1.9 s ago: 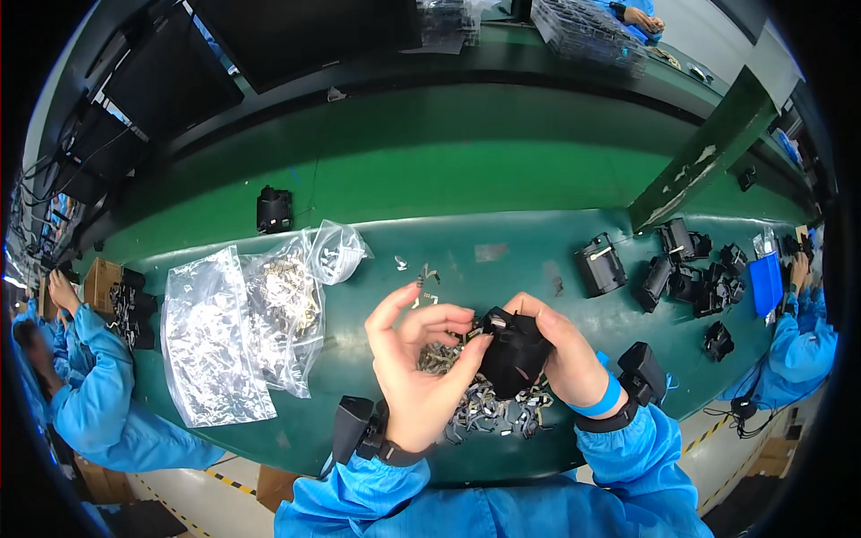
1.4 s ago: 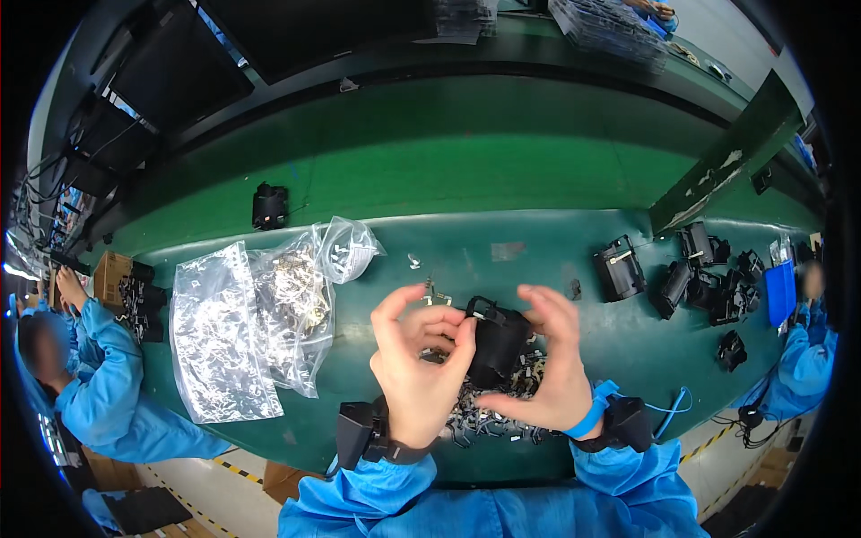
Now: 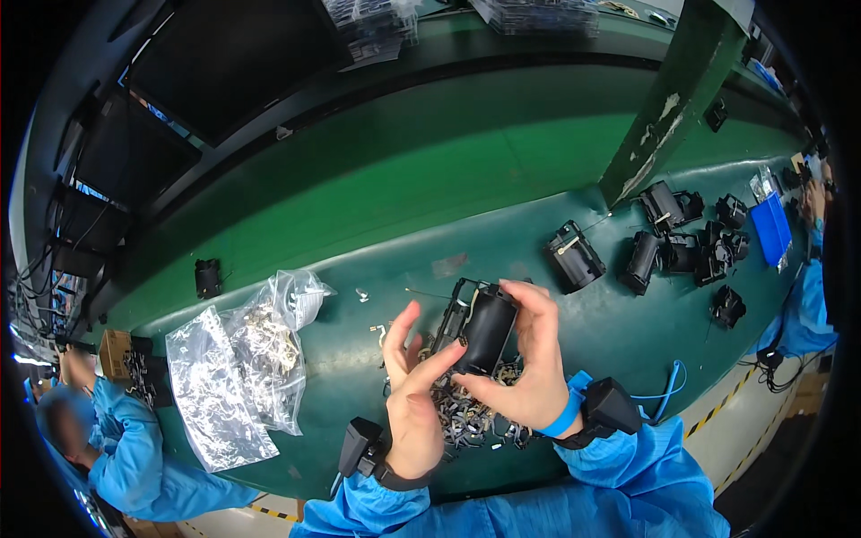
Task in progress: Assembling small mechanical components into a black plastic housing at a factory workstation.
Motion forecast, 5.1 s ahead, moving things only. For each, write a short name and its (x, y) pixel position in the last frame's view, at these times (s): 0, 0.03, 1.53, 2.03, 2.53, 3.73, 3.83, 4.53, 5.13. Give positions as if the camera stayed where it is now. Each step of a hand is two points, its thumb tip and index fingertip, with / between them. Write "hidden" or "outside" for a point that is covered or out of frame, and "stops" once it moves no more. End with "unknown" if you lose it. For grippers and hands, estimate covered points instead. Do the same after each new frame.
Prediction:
black plastic housing: (482, 327) (482, 327) (440, 360) stops
thin flex ribbon cable: (467, 317) (467, 317) (408, 355) (427, 342) (432, 332) (446, 346) (449, 340) (462, 343) (456, 341)
left hand: (416, 403)/(463, 342) (415, 402)/(464, 342) (420, 352)/(389, 375) (420, 357)/(410, 362) (412, 350)/(406, 346) (422, 355)/(420, 370) (426, 356)/(420, 372) (430, 358)/(421, 358) (429, 358)/(423, 354)
right hand: (459, 376)/(505, 286) (459, 375)/(504, 285) (445, 393)/(439, 345) (449, 386)/(448, 337) (447, 393)/(455, 331) (449, 397)/(432, 356) (452, 391)/(431, 356) (458, 391)/(439, 353) (460, 385)/(437, 353)

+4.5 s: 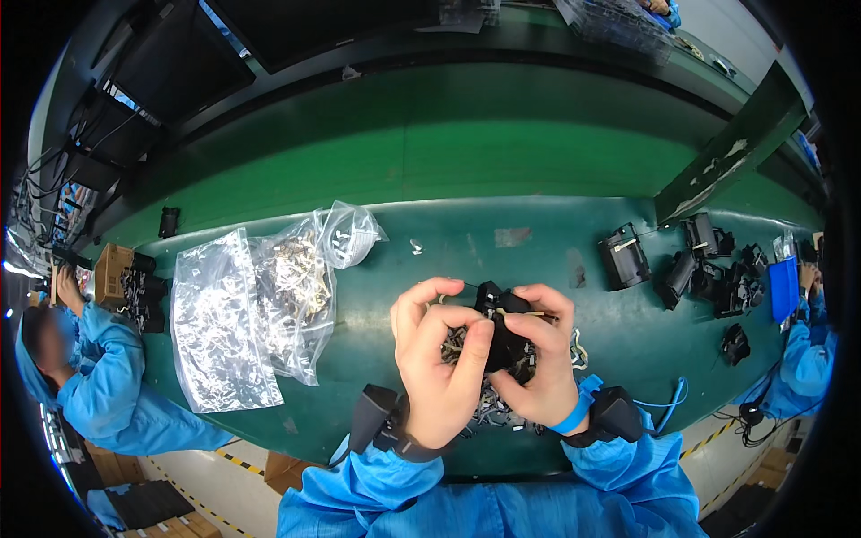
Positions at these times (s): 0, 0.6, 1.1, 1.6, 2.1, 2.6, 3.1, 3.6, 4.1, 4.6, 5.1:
black plastic housing: (498, 330) (497, 327) (502, 327) (498, 329) (507, 331) (506, 336) (504, 336) (508, 325) (519, 320) (515, 326) (517, 328)
left hand: (483, 323)/(474, 322) (483, 323)/(478, 318) (517, 342)/(488, 314) (518, 350)/(496, 322) (521, 367)/(487, 317) (526, 363)/(500, 328) (505, 340)/(498, 344) (484, 341)/(483, 324) (501, 335)/(495, 326) (494, 337)/(491, 331) (502, 348)/(495, 342)
right hand: (495, 364)/(503, 317) (497, 359)/(502, 317) (492, 360)/(500, 308) (539, 334)/(531, 317) (547, 324)/(543, 315) (522, 362)/(530, 314) (510, 375)/(523, 343) (507, 363)/(517, 339) (516, 358)/(535, 328) (510, 362)/(529, 327) (513, 367)/(531, 340)

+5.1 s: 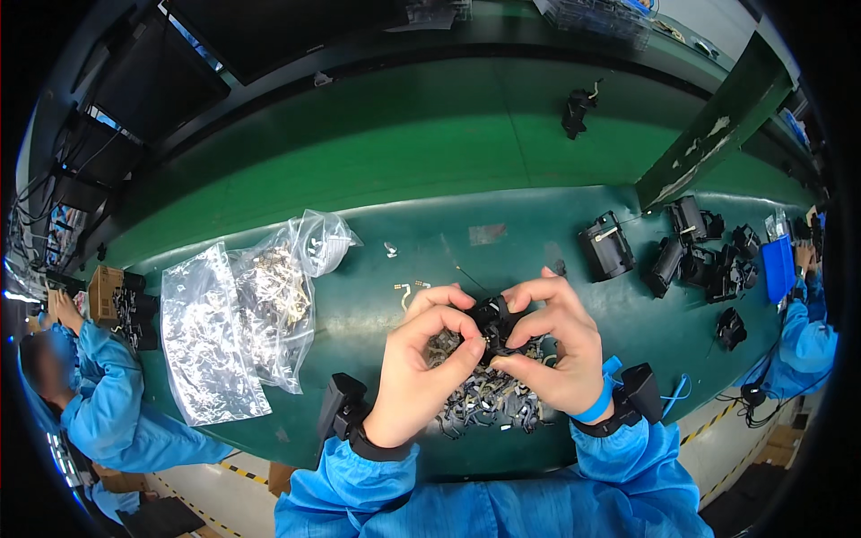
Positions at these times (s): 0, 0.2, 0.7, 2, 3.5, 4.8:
black plastic housing: (495, 327) (491, 326) (490, 325) (470, 176) (275, 176) (275, 176)
thin flex ribbon cable: hidden hidden hidden hidden (473, 305) (496, 325)
left hand: (482, 348)/(474, 343) (476, 343)/(468, 340) (472, 343)/(480, 333) (438, 180)/(432, 173) (480, 332)/(475, 311) (484, 336)/(483, 324)
right hand: (494, 367)/(510, 339) (492, 365)/(507, 329) (494, 358)/(511, 317) (540, 278)/(556, 246) (505, 334)/(499, 327) (502, 334)/(504, 329)

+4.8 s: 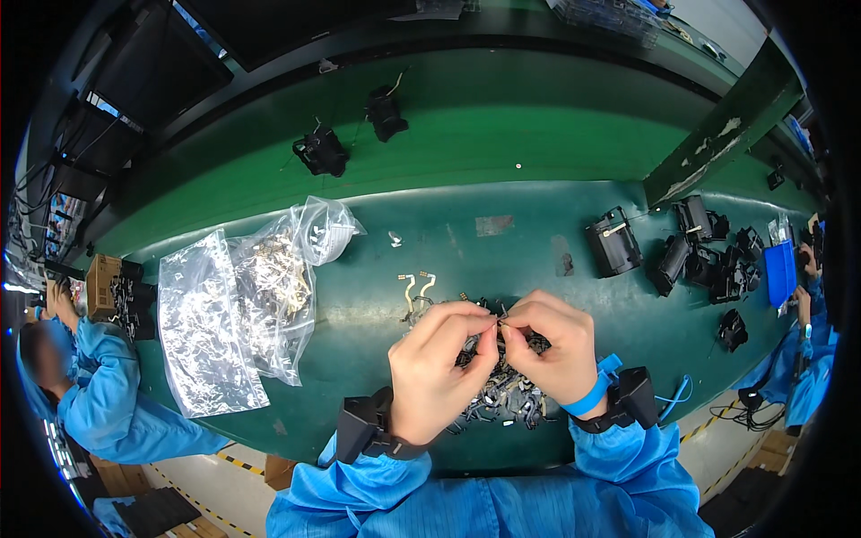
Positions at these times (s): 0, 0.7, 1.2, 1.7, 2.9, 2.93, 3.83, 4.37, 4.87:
black plastic housing: (612, 243) (612, 243) (612, 243) (612, 243) (503, 305) (502, 306) (509, 322) (521, 291) (524, 283)
thin flex ribbon cable: (500, 319) (528, 284) (513, 301) (507, 331) (465, 274) (468, 273) (506, 273) (521, 283) (518, 286)
left hand: (488, 330)/(488, 317) (285, 239)/(284, 231) (494, 347)/(507, 325) (486, 340)/(502, 338) (394, 303)/(432, 277) (396, 307)/(440, 277) (444, 344)/(504, 291) (458, 348)/(516, 306) (484, 353)/(520, 304)
right hand: (506, 328)/(508, 324) (522, 312)/(527, 315) (528, 317)/(526, 338) (520, 328)/(522, 330) (494, 342)/(542, 271) (493, 344)/(543, 273) (473, 370)/(549, 294) (486, 340)/(552, 270) (492, 329)/(563, 264)

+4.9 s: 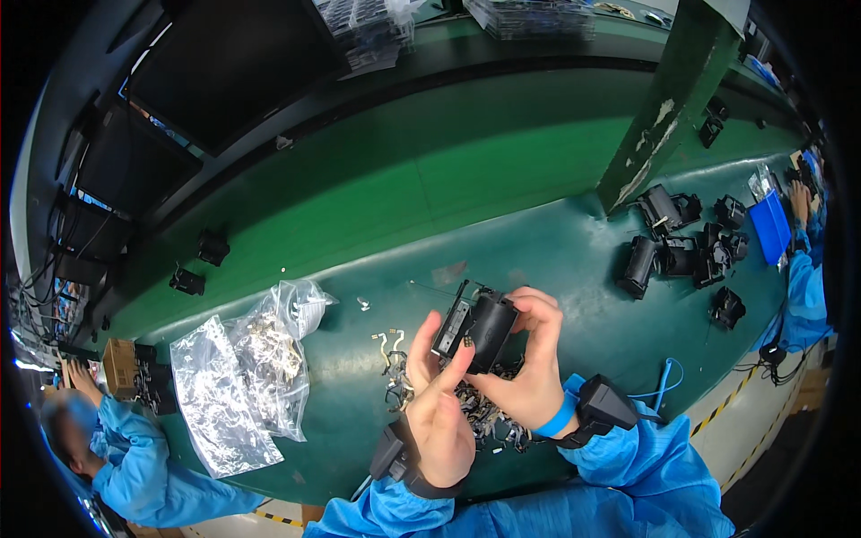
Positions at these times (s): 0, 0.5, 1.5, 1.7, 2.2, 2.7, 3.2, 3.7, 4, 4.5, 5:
black plastic housing: (478, 327) (474, 327) (452, 359) (452, 361) (450, 360) (452, 356) (468, 349) (463, 349) (463, 346) (430, 368) (451, 383)
thin flex ribbon cable: (467, 334) (456, 319) (414, 371) (415, 367) (416, 360) (417, 361) (461, 324) (469, 324) (468, 327) (425, 349) (471, 373)
left hand: (442, 398)/(474, 348) (437, 411)/(457, 341) (428, 357)/(404, 367) (426, 362)/(401, 366) (429, 360)/(391, 368) (430, 364)/(399, 367) (455, 419)/(442, 346) (481, 418)/(452, 354) (473, 407)/(447, 354) (457, 387)/(402, 355) (471, 402)/(441, 383)
right hand: (464, 370)/(515, 300) (472, 362)/(507, 300) (461, 381)/(471, 352) (461, 381)/(473, 355) (464, 378)/(472, 354) (472, 373)/(472, 351) (469, 374)/(498, 330) (470, 371)/(491, 333) (469, 368)/(484, 333) (456, 406)/(453, 349) (487, 373)/(480, 352)

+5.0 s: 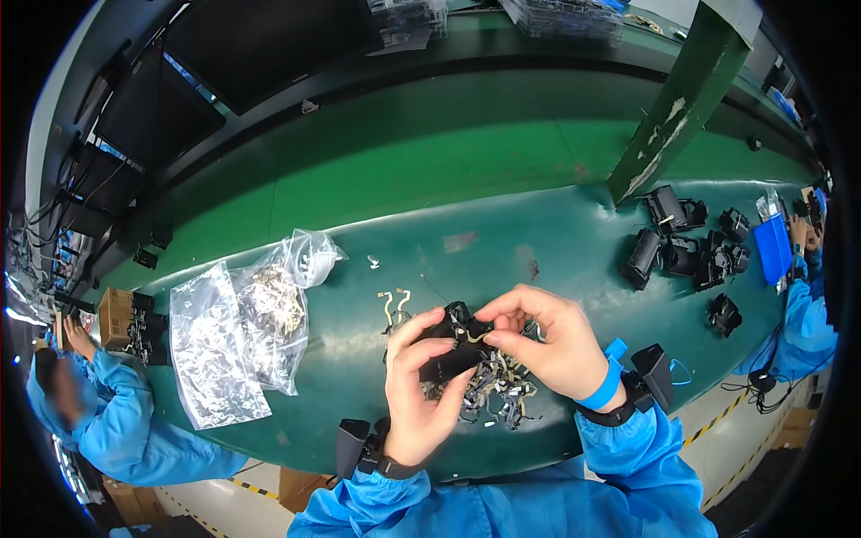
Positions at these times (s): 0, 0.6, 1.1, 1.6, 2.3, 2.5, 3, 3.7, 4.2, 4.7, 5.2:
black plastic housing: (453, 344) (455, 348) (447, 348) (454, 344) (460, 347) (459, 347) (456, 361) (427, 156) (343, 162) (318, 170) (318, 170)
black plastic housing: (732, 121) (732, 121) (732, 121) (732, 121) (732, 121) (732, 121) (732, 121) (732, 121) (645, 111) (607, 111) (586, 112)
thin flex ribbon cable: (474, 336) (453, 326) (454, 330) hidden hidden hidden hidden hidden hidden hidden hidden
left hand: (470, 369)/(444, 341) (475, 376)/(438, 331) (464, 373)/(438, 343) (442, 352)/(439, 352) (437, 360)/(431, 355) (434, 364)/(438, 353) (428, 371)/(433, 350) (395, 156)/(389, 151) (326, 154)/(321, 158) (293, 161)/(276, 153) (402, 297)/(397, 281)
right hand: (490, 338)/(485, 315) (498, 335)/(483, 318) (466, 363)/(470, 330) (465, 371)/(465, 339) (469, 376)/(473, 337) (466, 379)/(466, 337) (461, 383)/(457, 334) (499, 162)/(498, 136) (608, 83)/(621, 81) (588, 89)/(595, 75) (588, 132)/(591, 117)

